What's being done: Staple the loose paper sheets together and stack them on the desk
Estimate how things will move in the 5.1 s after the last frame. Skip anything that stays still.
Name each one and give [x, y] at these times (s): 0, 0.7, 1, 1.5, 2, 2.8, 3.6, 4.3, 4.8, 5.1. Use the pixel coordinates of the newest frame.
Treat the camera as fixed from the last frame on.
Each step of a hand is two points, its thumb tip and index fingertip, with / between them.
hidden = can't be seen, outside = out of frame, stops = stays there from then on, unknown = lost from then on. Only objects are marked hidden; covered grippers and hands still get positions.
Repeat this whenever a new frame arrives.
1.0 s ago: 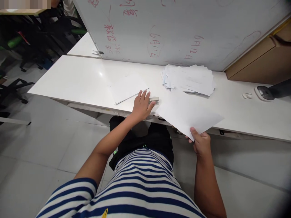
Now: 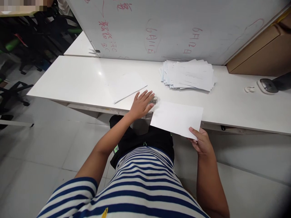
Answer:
set of white paper sheets: [177, 119] [174, 118] [174, 118] [175, 117] [175, 116] [176, 117] [176, 117] [173, 112] [169, 98] [206, 66]
beige stapler: [151, 99] [151, 99] [151, 99] hidden hidden hidden hidden hidden [145, 99] [145, 99]
left hand: [153, 104]/[155, 94] [152, 103]/[156, 96] [151, 102]/[157, 96] [164, 86]/[164, 84] [166, 89]/[164, 85] [166, 90]/[164, 89] [166, 89]/[163, 88] [153, 111]/[156, 107] [148, 106]/[147, 105] [138, 97]/[137, 93]
right hand: [189, 127]/[189, 127] [185, 126]/[185, 126] [186, 126]/[186, 126] [186, 125]/[185, 125] [187, 123]/[186, 123] [187, 125]/[185, 124] [187, 125]/[186, 125] [187, 120]/[185, 118] [176, 106]/[177, 106] [207, 79]/[210, 77]

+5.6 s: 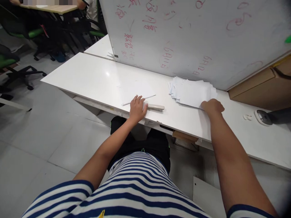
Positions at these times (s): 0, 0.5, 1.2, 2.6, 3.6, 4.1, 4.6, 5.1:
set of white paper sheets: [137, 90] [137, 90] [137, 93] [161, 111] [169, 121] [188, 126] [188, 126] [180, 116]
left hand: [147, 104]/[145, 100] [147, 105]/[146, 102] [134, 106]/[131, 101] [143, 117]/[145, 116] [153, 125]/[156, 126] [172, 133]/[171, 125] [178, 135]/[179, 127] [165, 104]/[160, 109]
right hand: [205, 103]/[209, 103] [206, 101]/[216, 97] [177, 128]/[188, 122] [189, 130]/[182, 124] [189, 133]/[178, 134] [193, 139]/[188, 142] [187, 138]/[185, 146] [195, 143]/[194, 146]

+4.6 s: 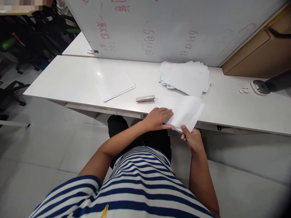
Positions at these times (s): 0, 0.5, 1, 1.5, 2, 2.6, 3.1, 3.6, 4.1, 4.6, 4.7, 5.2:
set of white paper sheets: [182, 113] [172, 104] [177, 112] [177, 116] [180, 116] [164, 99] [164, 103] [183, 117] [175, 116] [174, 115] [174, 115] [172, 116]
left hand: [172, 124]/[172, 115] [152, 94]/[149, 101] [173, 129]/[175, 116] [170, 130]/[175, 124] [159, 117]/[157, 103] [146, 105]/[146, 106] [149, 107]/[149, 110] [149, 94]/[146, 87] [150, 95]/[149, 88] [156, 86]/[154, 85] [158, 88]/[155, 86] [159, 92]/[155, 87]
right hand: [181, 125]/[181, 133] [190, 129]/[189, 131] [186, 128]/[186, 135] [187, 124]/[184, 124] [189, 123]/[189, 120] [167, 108]/[169, 107] [169, 112]/[171, 110] [189, 124]/[191, 123] [183, 123]/[185, 124] [181, 123]/[183, 123] stops

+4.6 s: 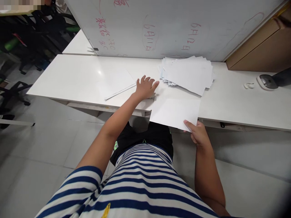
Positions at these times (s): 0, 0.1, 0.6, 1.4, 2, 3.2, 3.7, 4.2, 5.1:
set of white paper sheets: [176, 112] [175, 112] [173, 113] [175, 112] [175, 112] [175, 113] [200, 80] [190, 74] [190, 74]
left hand: [157, 82]/[155, 82] [158, 84]/[156, 83] [160, 89]/[156, 84] [159, 88]/[155, 83] [161, 91]/[155, 85] [139, 90]/[141, 92] [139, 90]/[141, 91] [139, 91]/[140, 91] [125, 88]/[122, 89]
right hand: [183, 120]/[184, 120] [182, 120]/[184, 120] [181, 120]/[183, 121] [183, 119]/[183, 121] [182, 120]/[183, 121] [182, 120]/[184, 120] [202, 92]/[206, 90] [199, 94]/[226, 74] [197, 99]/[215, 88]

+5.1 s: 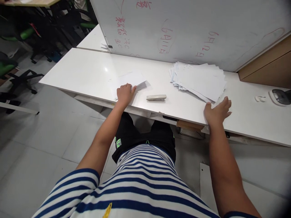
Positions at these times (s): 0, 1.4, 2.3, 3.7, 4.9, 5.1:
set of white paper sheets: [133, 81] [171, 65] [192, 115] [187, 116] [186, 118] [184, 109]
left hand: [136, 87]/[132, 88] outside [182, 119]/[182, 110] [183, 120]/[181, 113] [172, 110]/[170, 108] [166, 102]/[165, 101]
right hand: [206, 106]/[226, 97] [190, 106]/[176, 105] [186, 123]/[183, 127] [196, 125]/[187, 126] [197, 129]/[196, 126] [190, 119]/[191, 117]

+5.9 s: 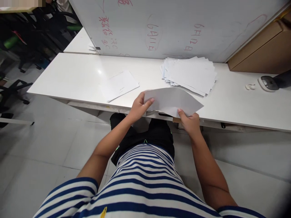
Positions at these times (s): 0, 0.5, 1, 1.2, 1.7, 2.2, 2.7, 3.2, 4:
set of white paper sheets: [172, 101] [177, 114] [175, 115] [175, 115] [175, 116] [175, 116] [175, 116] [180, 115] [183, 113]
left hand: [152, 98]/[152, 95] [155, 88]/[152, 84] [156, 98]/[158, 92] [154, 102]/[159, 96] [150, 101]/[158, 98] [151, 102]/[159, 98] [153, 101]/[159, 98] [150, 99]/[155, 90] [146, 92]/[148, 90]
right hand: [178, 110]/[180, 110] [184, 121]/[186, 121] [182, 122]/[184, 121] [183, 122]/[184, 122] [182, 123]/[183, 123] [182, 123]/[183, 122] [182, 123]/[183, 122] [188, 122]/[189, 122] [190, 121]/[191, 119]

